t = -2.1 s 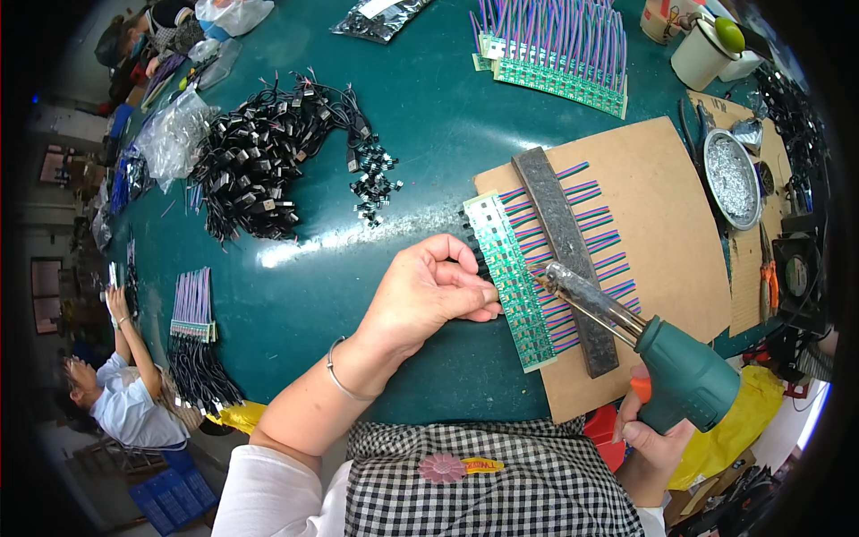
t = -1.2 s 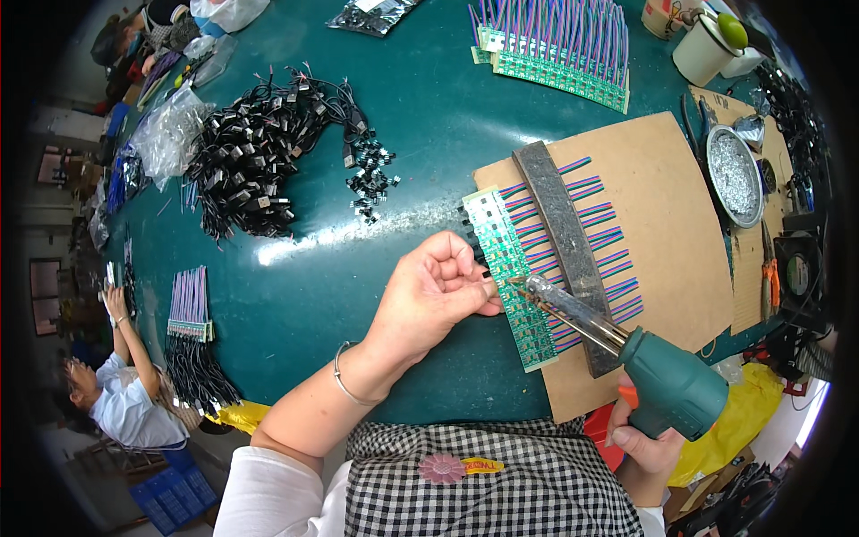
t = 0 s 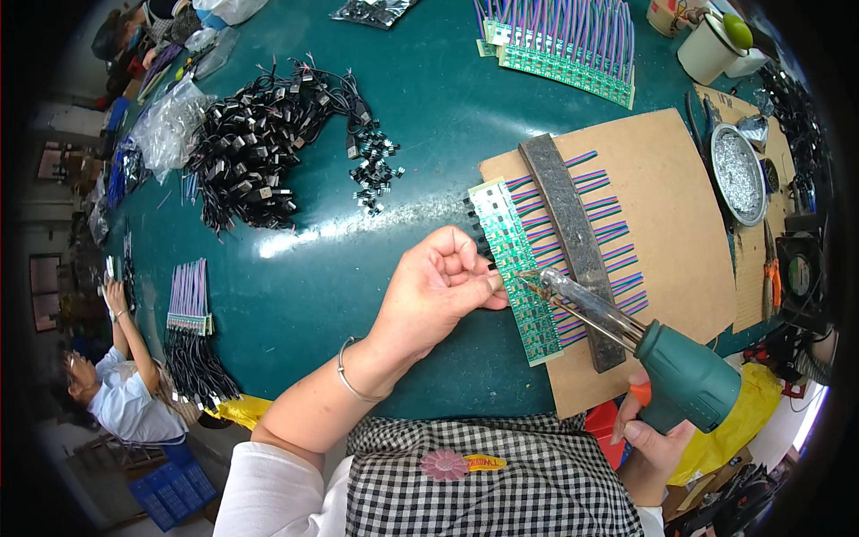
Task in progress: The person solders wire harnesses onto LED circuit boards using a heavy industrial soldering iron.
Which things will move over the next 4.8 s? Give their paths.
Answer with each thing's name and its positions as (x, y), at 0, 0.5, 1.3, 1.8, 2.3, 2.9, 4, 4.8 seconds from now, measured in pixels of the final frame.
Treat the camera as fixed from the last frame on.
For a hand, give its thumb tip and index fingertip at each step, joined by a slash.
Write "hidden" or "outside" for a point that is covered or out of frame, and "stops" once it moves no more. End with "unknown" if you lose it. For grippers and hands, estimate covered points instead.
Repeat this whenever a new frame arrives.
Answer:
green soldering gun with orange trigger: (671, 367) (660, 364) (664, 360) (775, 324) (793, 294) (756, 307) (697, 374) (656, 378)
small black component with metal legs: hidden hidden hidden hidden hidden (411, 177) (501, 291) (504, 291)
right hand: (626, 424)/(653, 366) (617, 429)/(646, 372) (625, 424)/(651, 362) (728, 390)/(740, 326) (756, 326)/(767, 295) (705, 370)/(726, 313) (646, 432)/(668, 369) (608, 438)/(628, 387)

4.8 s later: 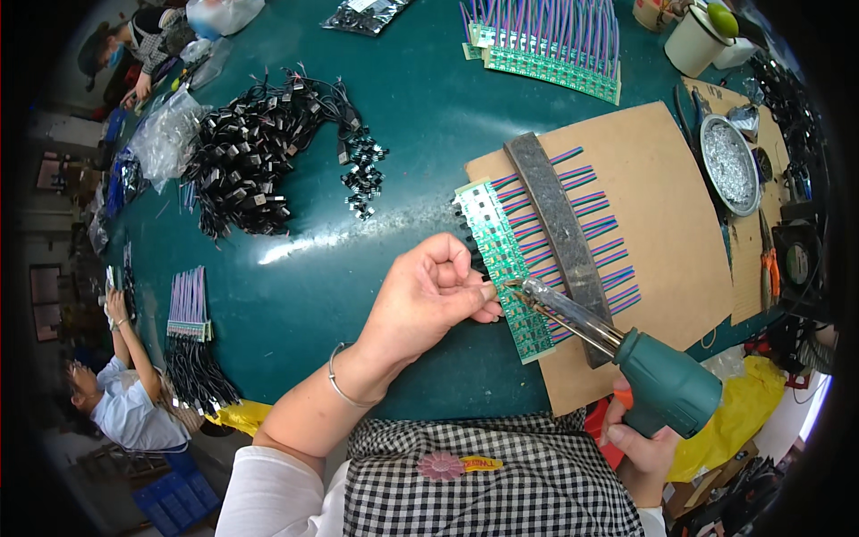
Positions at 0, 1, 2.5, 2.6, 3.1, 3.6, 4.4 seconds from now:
green soldering gun with orange trigger: (654, 372) (665, 370) (782, 276) (787, 279) (748, 306) (733, 338) (702, 375)
small black component with metal legs: (494, 289) (494, 289) (474, 294) hidden hidden hidden hidden
small black component with metal legs: hidden hidden hidden hidden (380, 214) (425, 260) (494, 307)
left hand: (487, 287)/(465, 275) (489, 288)/(460, 277) (468, 289)/(447, 274) (448, 283)/(432, 268) (368, 217)/(359, 211) (418, 257)/(415, 255) (491, 306)/(494, 291)
right hand: (606, 435)/(625, 382) (616, 428)/(634, 380) (747, 302)/(756, 272) (746, 318)/(758, 284) (698, 369)/(716, 313) (677, 403)/(702, 340) (647, 433)/(670, 372)

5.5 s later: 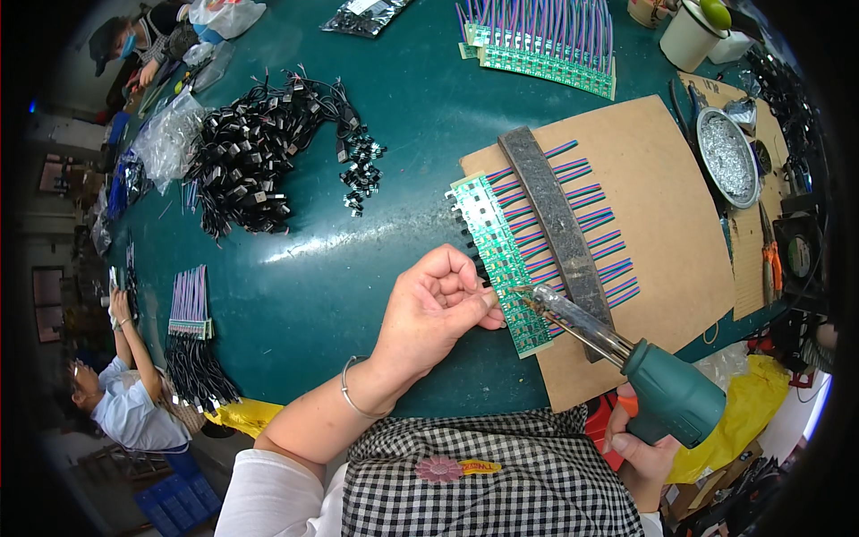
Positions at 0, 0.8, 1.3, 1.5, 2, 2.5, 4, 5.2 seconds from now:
green soldering gun with orange trigger: (659, 380) (644, 379) (672, 372) (654, 371) (670, 364) (779, 312) (738, 330) (700, 373)
small black component with metal legs: hidden hidden hidden hidden hidden hidden (445, 292) (497, 320)
right hand: (609, 442)/(629, 388) (599, 435)/(617, 396) (624, 436)/(636, 376) (613, 429)/(626, 378) (624, 429)/(638, 375) (729, 377)/(743, 310) (682, 397)/(702, 332) (641, 434)/(660, 368)

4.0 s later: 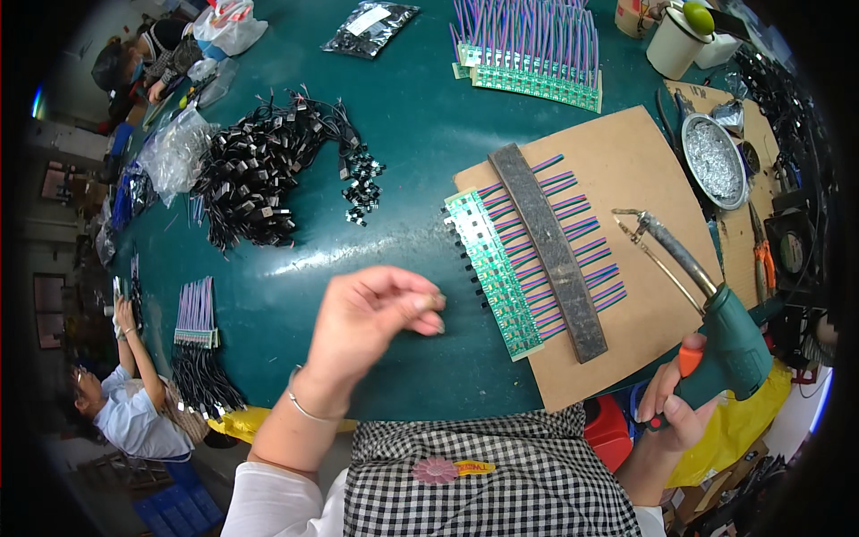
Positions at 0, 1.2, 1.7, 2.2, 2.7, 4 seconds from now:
green soldering gun with orange trigger: (727, 328) (690, 371) (637, 335) (609, 339) (599, 346) (648, 389)
small black component with metal legs: (440, 301) (490, 326) (553, 400) (537, 412) (526, 403) (495, 314)
left hand: (424, 295)/(430, 288) (479, 328)/(482, 312) (532, 416)/(547, 405) (527, 420)/(528, 402) (507, 400)/(513, 394) (486, 315)/(490, 323)
right hand: (673, 395)/(691, 332) (633, 432)/(650, 369) (550, 419)/(585, 345) (550, 410)/(567, 347) (547, 412)/(555, 367) (599, 445)/(621, 395)

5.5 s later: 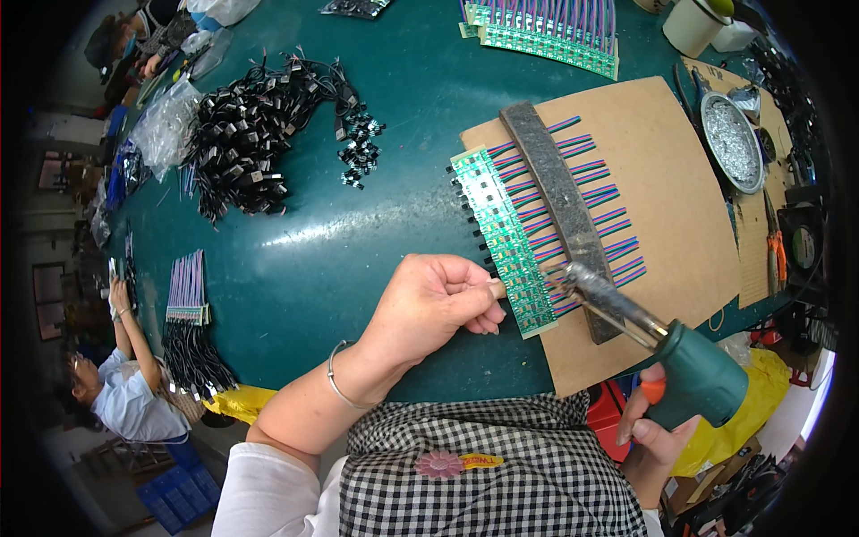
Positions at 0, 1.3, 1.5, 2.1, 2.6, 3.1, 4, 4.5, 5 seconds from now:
green soldering gun with orange trigger: (686, 364) (765, 291) (759, 299) (678, 315) (637, 322) (697, 356) (658, 384) (683, 377) (660, 382)
small black component with metal legs: hidden hidden (365, 183) (583, 372) (561, 389) (506, 302) stops
right hand: (635, 424)/(652, 368) (714, 353)/(735, 294) (705, 366)/(727, 303) (566, 395)/(625, 315) (565, 396)/(599, 325) (629, 411)/(661, 344) (610, 433)/(634, 383) (633, 432)/(652, 379) (609, 439)/(632, 391)

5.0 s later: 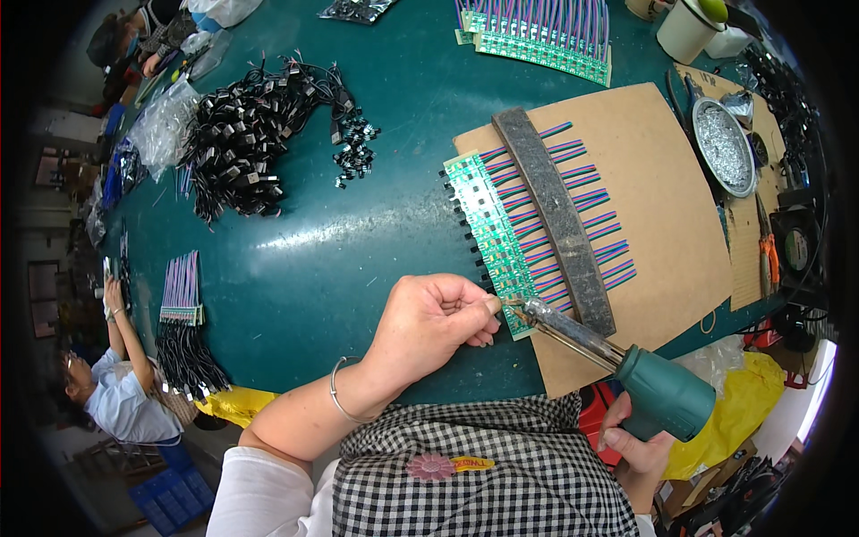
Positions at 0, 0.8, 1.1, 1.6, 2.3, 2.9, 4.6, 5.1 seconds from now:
green soldering gun with orange trigger: (651, 383) (789, 289) (786, 276) (751, 289) (672, 300) (638, 317) (653, 388) (663, 381)
small black component with metal legs: hidden hidden hidden (361, 183) (555, 331) (570, 383) (505, 314) (504, 313)
left hand: (493, 301)/(494, 313) (483, 299)/(485, 309) (482, 302)/(488, 304) (347, 186)/(337, 183) (540, 335)/(551, 329) (556, 388)/(558, 378) (499, 315)/(497, 323) (500, 315)/(496, 323)
right hand: (601, 439)/(623, 391) (757, 323)/(761, 278) (741, 315)/(752, 277) (699, 354)/(720, 298) (597, 369)/(645, 302) (571, 383)/(610, 320) (608, 437)/(632, 392) (616, 440)/(629, 389)

